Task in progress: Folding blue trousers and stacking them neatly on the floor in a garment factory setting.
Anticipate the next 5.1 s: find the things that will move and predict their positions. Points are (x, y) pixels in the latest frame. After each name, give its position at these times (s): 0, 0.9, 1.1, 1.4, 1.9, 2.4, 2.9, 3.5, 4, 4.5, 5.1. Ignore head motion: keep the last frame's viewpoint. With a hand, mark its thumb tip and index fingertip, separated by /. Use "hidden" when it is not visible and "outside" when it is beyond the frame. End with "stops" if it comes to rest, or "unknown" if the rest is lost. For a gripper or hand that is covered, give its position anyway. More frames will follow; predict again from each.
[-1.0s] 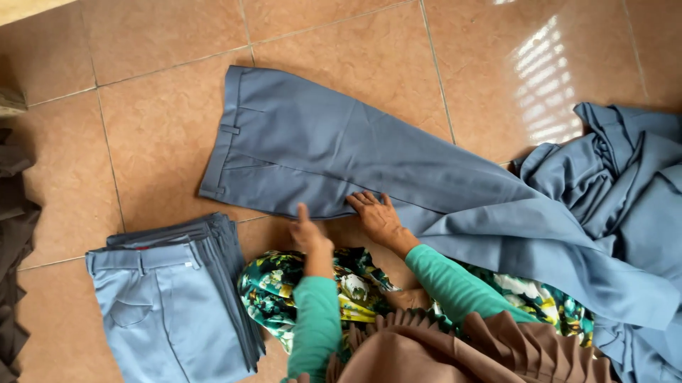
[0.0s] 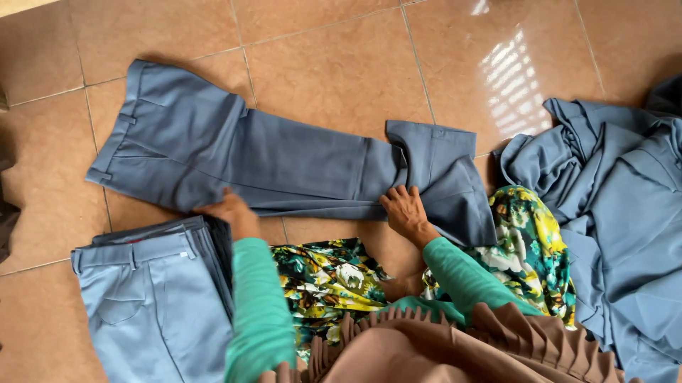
blue trousers: (293, 160) (300, 162) (302, 147) (306, 147) (311, 147) (306, 150) (304, 150) (316, 151) (318, 159) (304, 157) (304, 155)
left hand: (242, 191)/(204, 189) (370, 218)/(351, 184) (364, 188)/(347, 168) (362, 184)/(356, 175) (361, 198)/(360, 192) (361, 196)/(360, 192) (361, 200)/(360, 195) (369, 210)/(362, 180) (428, 235)/(414, 226) (325, 199)/(319, 207) (355, 186)/(348, 164)
right hand: (392, 208)/(387, 205) (451, 152)/(460, 122) (474, 127)/(492, 94) (432, 114)/(445, 89) (384, 137)/(383, 94) (481, 155)/(485, 152) (465, 163)/(486, 161) (488, 155)/(490, 144) (397, 152)/(402, 121) (421, 189)/(429, 170) (384, 178)/(388, 157)

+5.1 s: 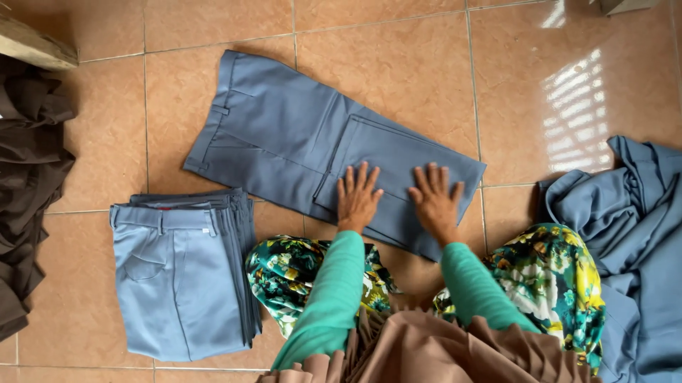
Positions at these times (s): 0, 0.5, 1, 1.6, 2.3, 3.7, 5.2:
blue trousers: (334, 152) (330, 153) (377, 165) (399, 165) (402, 165) (369, 166) (128, 252)
left hand: (379, 192)/(376, 169) (346, 197)/(338, 170) (407, 209)/(400, 193) (330, 178)/(336, 181) (356, 218)/(333, 205) (413, 198)/(401, 169) (157, 333)/(143, 322)
right hand: (410, 189)/(419, 169) (439, 221)/(471, 198) (491, 197)/(508, 173) (381, 205)/(388, 179) (436, 205)/(450, 179) (404, 225)/(387, 224) (178, 164)/(179, 134)

